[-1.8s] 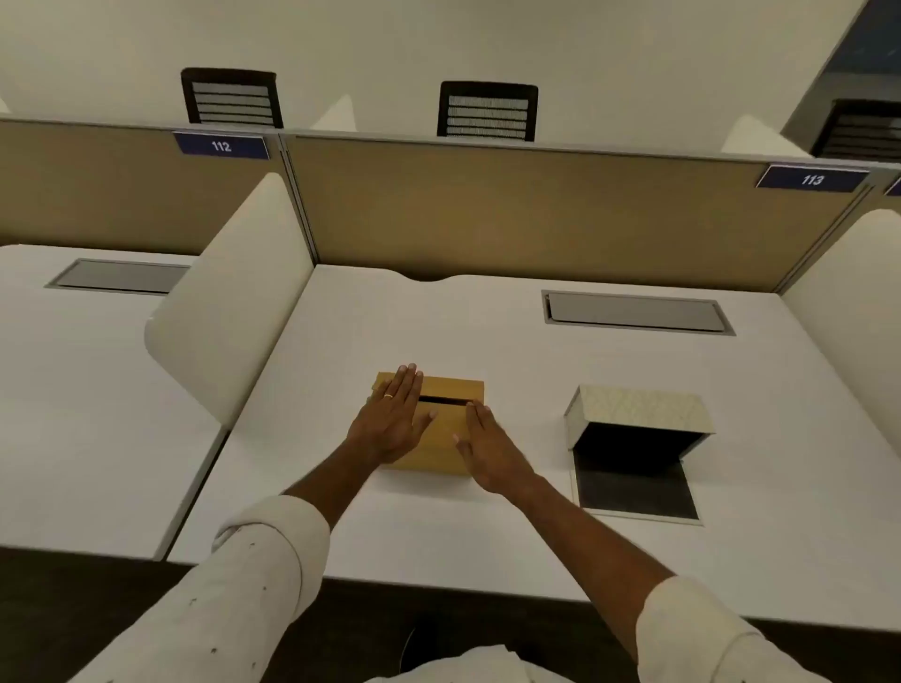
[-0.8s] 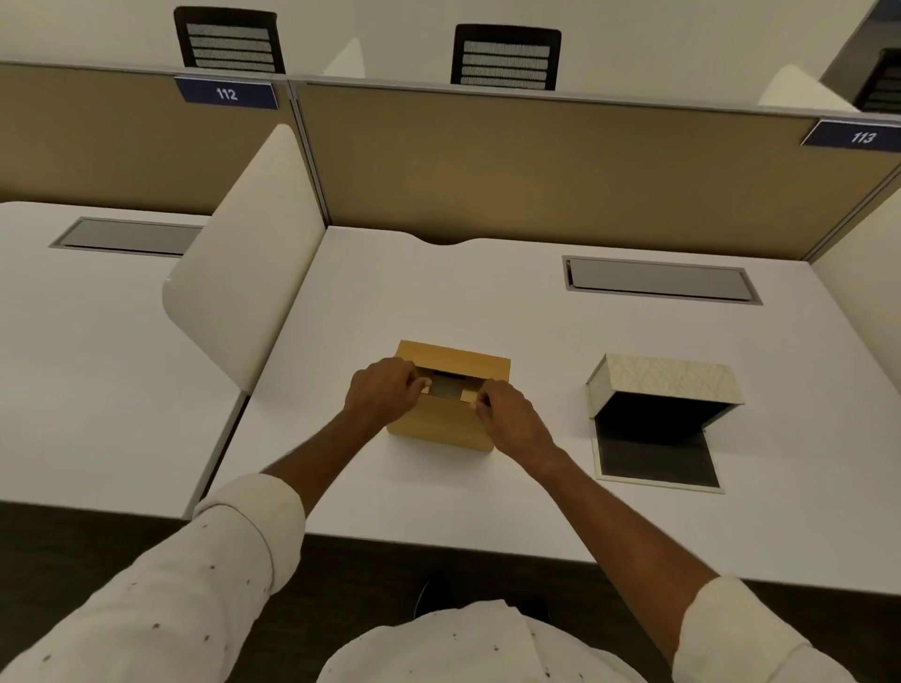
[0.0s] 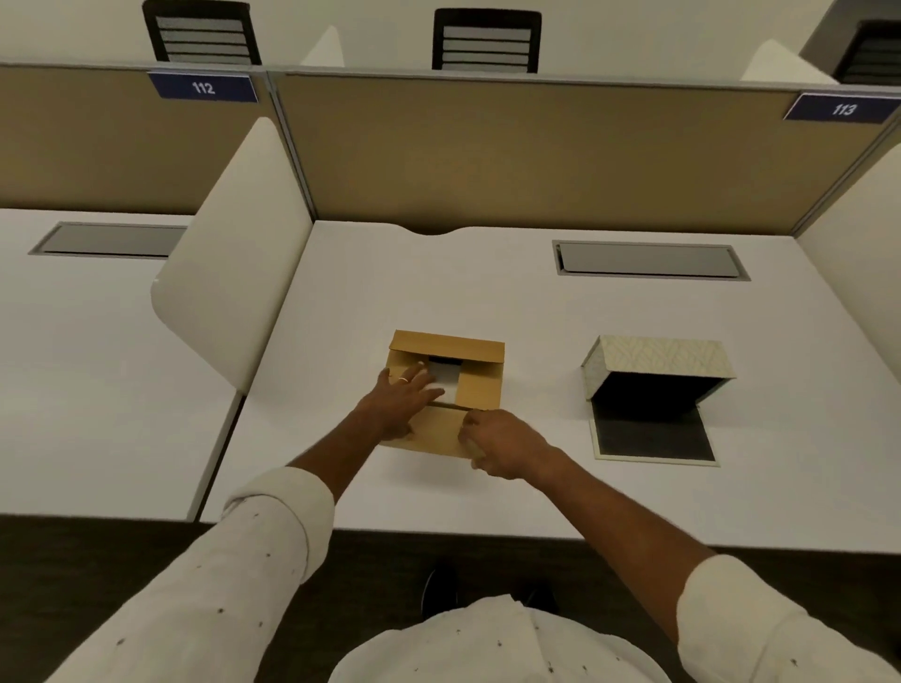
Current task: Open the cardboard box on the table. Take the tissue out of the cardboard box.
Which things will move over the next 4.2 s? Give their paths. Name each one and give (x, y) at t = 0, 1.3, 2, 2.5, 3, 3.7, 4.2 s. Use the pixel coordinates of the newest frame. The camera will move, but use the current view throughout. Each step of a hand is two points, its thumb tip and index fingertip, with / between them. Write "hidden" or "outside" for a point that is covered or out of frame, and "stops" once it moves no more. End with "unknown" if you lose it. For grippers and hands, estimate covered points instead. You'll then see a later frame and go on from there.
brown cardboard box: (445, 390) (435, 376) (438, 365) (450, 366) (451, 371) (444, 366) (446, 362)
left hand: (407, 437)/(438, 389) (398, 411)/(376, 327) (394, 414)/(401, 326) (392, 403)/(393, 335) (405, 417)/(382, 356) (408, 382)/(376, 335) (420, 385)/(423, 359)
right hand: (475, 463)/(464, 435) (518, 408)/(509, 381) (483, 400)/(491, 313) (489, 398)/(489, 325) (495, 396)/(482, 335) (479, 336)/(481, 327) (455, 370)/(453, 356)

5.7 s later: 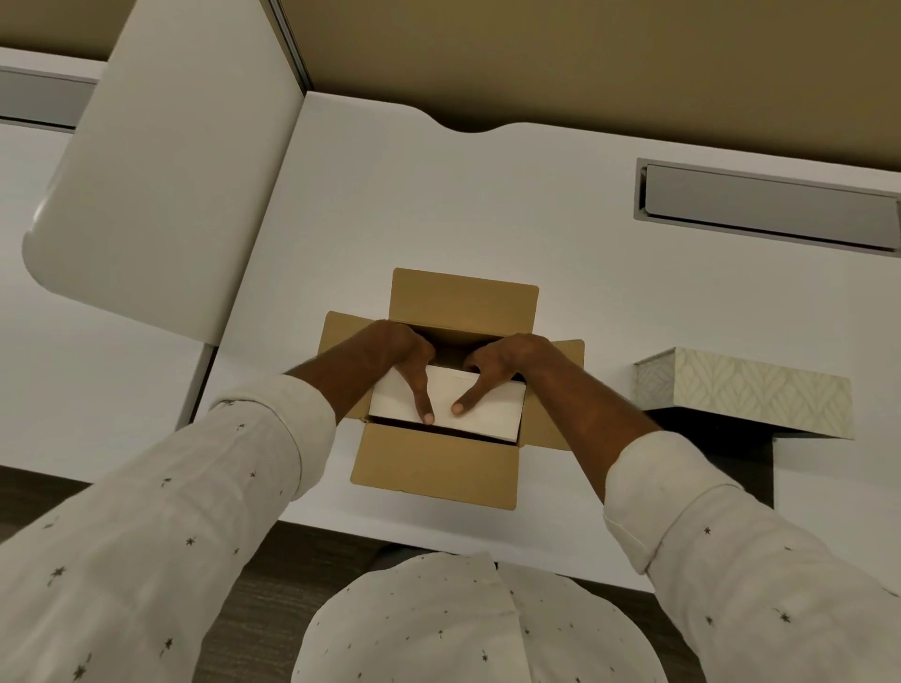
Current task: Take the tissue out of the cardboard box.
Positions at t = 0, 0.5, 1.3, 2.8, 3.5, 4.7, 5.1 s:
stack of white tissues: (448, 401) (447, 402) (452, 400) (474, 376) (452, 379) (522, 456) (627, 501)
left hand: (436, 423)/(426, 383) (435, 422)/(434, 375) (438, 422)/(459, 365) (430, 398)/(445, 336) (415, 408)/(420, 326) (428, 380)/(459, 392) (548, 435)/(574, 445)
right hand: (455, 414)/(472, 389) (457, 420)/(464, 379) (460, 429)/(458, 361) (505, 412)/(518, 320) (483, 422)/(509, 342) (605, 420)/(588, 401) (724, 487)/(698, 456)

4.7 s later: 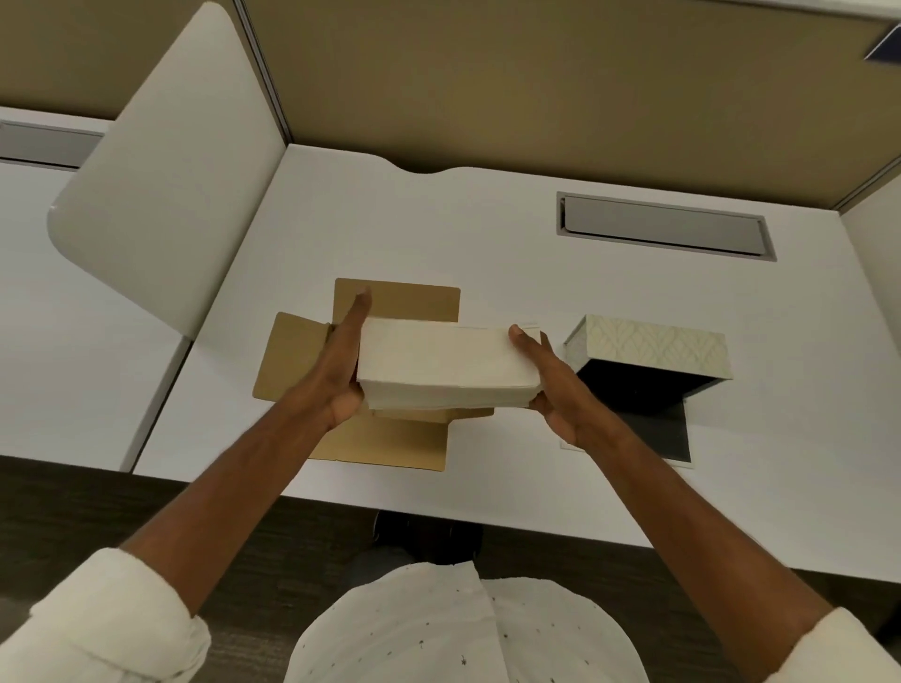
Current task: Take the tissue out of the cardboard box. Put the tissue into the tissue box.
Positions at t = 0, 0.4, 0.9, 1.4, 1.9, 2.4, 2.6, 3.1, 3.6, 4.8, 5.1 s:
stack of white tissues: (449, 365) (531, 390) (638, 424) (659, 415) (651, 412) (646, 413) (647, 412) (673, 410) (650, 414) (643, 413) (654, 413)
left hand: (369, 290)/(399, 321) (463, 330)/(485, 343) (577, 368)/(579, 373) (606, 382)/(614, 387) (624, 389)/(595, 381) (601, 394)/(590, 383) (602, 390)/(589, 379) (609, 392)/(601, 382) (629, 459)/(638, 375) (599, 438)/(609, 377) (620, 453)/(626, 368)
right hand: (512, 331)/(505, 332) (602, 372)/(590, 365) (712, 409)/(693, 405) (711, 392)/(698, 396) (702, 397)/(696, 397) (699, 394)/(686, 392) (700, 394)/(687, 391) (742, 400)/(748, 403) (664, 463)/(661, 379) (684, 452)/(675, 390) (682, 465)/(687, 384)

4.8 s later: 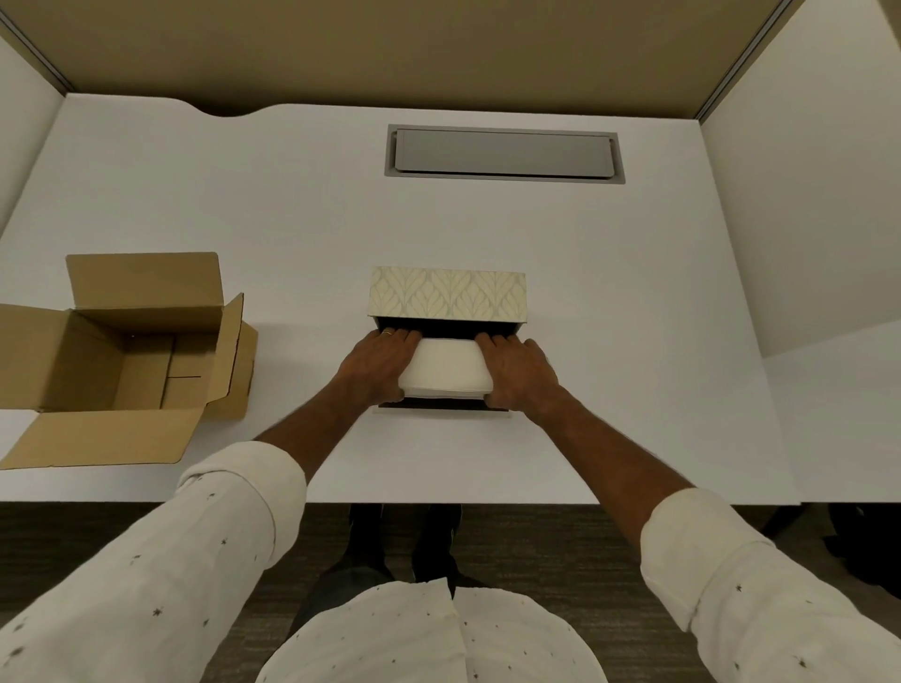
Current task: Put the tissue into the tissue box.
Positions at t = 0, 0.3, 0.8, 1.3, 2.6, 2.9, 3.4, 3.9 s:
stack of white tissues: (446, 368) (449, 367) (445, 369) (434, 371) (439, 450) (431, 473) stops
cream patterned tissue box: (448, 303) (448, 303) (448, 303) (447, 300) (445, 336) (445, 339) (444, 349) (445, 349)
left hand: (400, 399)/(412, 332) (413, 413)/(417, 321) (420, 428)/(411, 376) (450, 435)/(442, 382) (456, 434)/(440, 384) (448, 448)/(440, 404) (421, 409)/(416, 365) (424, 405)/(432, 327)
right hand: (489, 403)/(483, 338) (482, 417)/(491, 332) (481, 438)/(486, 378) (475, 342)/(482, 306) (463, 363)/(463, 321) (463, 367)/(466, 325) (467, 389)/(467, 345) (472, 419)/(468, 341)

